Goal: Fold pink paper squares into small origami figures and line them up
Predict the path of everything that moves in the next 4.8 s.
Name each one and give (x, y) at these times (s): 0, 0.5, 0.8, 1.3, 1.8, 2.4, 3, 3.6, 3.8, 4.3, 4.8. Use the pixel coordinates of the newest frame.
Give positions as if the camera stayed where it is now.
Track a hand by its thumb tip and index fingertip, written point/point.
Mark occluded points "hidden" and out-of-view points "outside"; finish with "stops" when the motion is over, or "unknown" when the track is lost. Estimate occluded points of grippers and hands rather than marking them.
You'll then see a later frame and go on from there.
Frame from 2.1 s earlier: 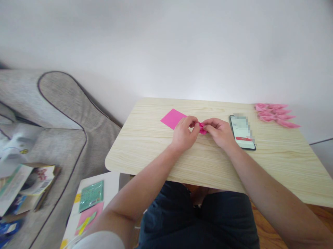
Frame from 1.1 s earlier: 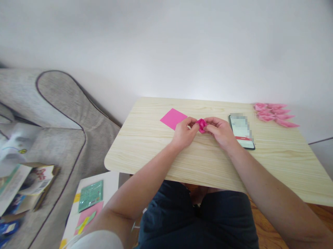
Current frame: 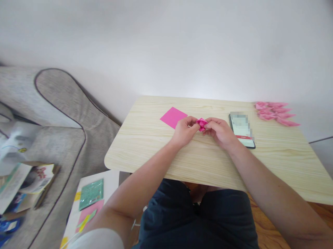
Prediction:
left hand: (200, 124)/(200, 125) (200, 122)/(196, 122) (201, 126)/(200, 125) (204, 130)/(202, 128) (201, 129)/(202, 125) (199, 125)/(198, 128) (199, 125)/(198, 129) (199, 124)/(198, 128) (200, 124)/(200, 126) (201, 126)/(202, 120) (198, 123)/(198, 120)
right hand: (204, 127)/(203, 127) (202, 124)/(202, 125) (204, 124)/(203, 124) (203, 123)/(203, 123) (203, 124)/(204, 127) (202, 126)/(202, 129) (202, 127)/(201, 130) (201, 125)/(202, 128) (203, 124)/(203, 125) (204, 124)/(206, 125) (204, 123)/(203, 119)

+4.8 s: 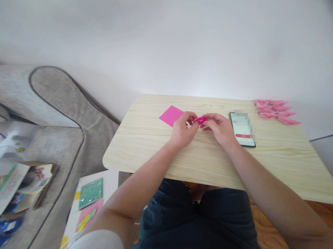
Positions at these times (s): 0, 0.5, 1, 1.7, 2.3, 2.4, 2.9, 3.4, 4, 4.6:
left hand: (197, 122)/(198, 119) (196, 123)/(197, 121) (203, 125)/(201, 122) (200, 126)/(198, 125) (200, 128)/(199, 126) (200, 128)/(199, 126) (201, 129)/(200, 126) (198, 124)/(197, 122) (197, 125)/(198, 122) (195, 123)/(199, 121)

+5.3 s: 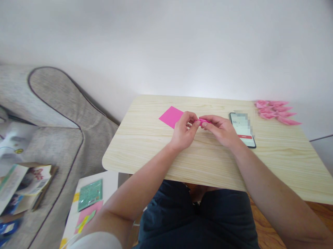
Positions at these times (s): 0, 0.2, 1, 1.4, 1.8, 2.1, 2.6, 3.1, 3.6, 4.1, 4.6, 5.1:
right hand: (202, 124)/(199, 119) (202, 123)/(200, 119) (204, 121)/(201, 120) (205, 120)/(202, 122) (205, 120)/(202, 121) (205, 121)/(203, 122) (203, 123)/(202, 124) (206, 121)/(204, 120) (203, 125)/(203, 117) (204, 124)/(205, 122) (204, 122)/(207, 120) (207, 123)/(207, 124)

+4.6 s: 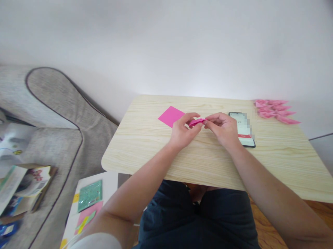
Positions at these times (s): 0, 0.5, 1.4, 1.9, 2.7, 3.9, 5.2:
folded magenta origami piece: (198, 122) (200, 122) (201, 127) (201, 133) (201, 132) (205, 135) (204, 136)
left hand: (202, 123)/(199, 117) (200, 123)/(202, 120) (196, 124)/(198, 124) (196, 129)/(197, 130) (200, 133)/(202, 132) (204, 134)/(204, 135) (204, 134)/(205, 136)
right hand: (204, 122)/(206, 120) (207, 122)/(207, 123) (203, 125)/(205, 125) (204, 131)/(203, 131) (204, 134)/(204, 135) (211, 138)/(208, 140) (209, 135)/(207, 138)

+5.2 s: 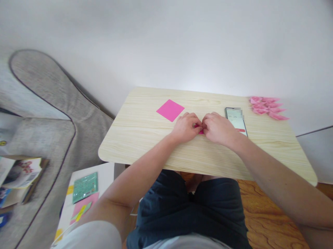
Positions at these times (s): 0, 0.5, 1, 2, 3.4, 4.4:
left hand: (201, 127)/(202, 129) (198, 127)/(201, 128) (196, 130)/(199, 130) (201, 131)/(201, 130) (197, 130)/(200, 129) (195, 124)/(199, 123)
right hand: (205, 128)/(204, 131) (203, 129)/(206, 131) (207, 129)/(206, 129) (213, 133)/(209, 132) (208, 131)/(208, 133) (200, 138)/(200, 134)

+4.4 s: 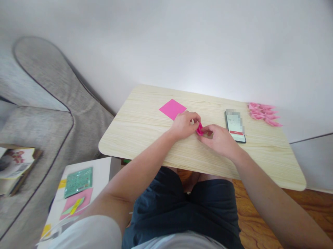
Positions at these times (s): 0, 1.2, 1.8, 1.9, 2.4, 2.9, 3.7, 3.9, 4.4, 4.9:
folded magenta origami piece: (199, 129) (199, 130) (198, 130) (198, 130) (198, 132) (201, 133) (198, 121) (199, 122) stops
right hand: (200, 137)/(201, 133) (202, 130)/(204, 132) (202, 131)/(200, 133) (202, 131)/(200, 132) (199, 130)/(201, 134) (203, 127)/(204, 125) (205, 121)/(203, 121) (205, 122)/(204, 122) stops

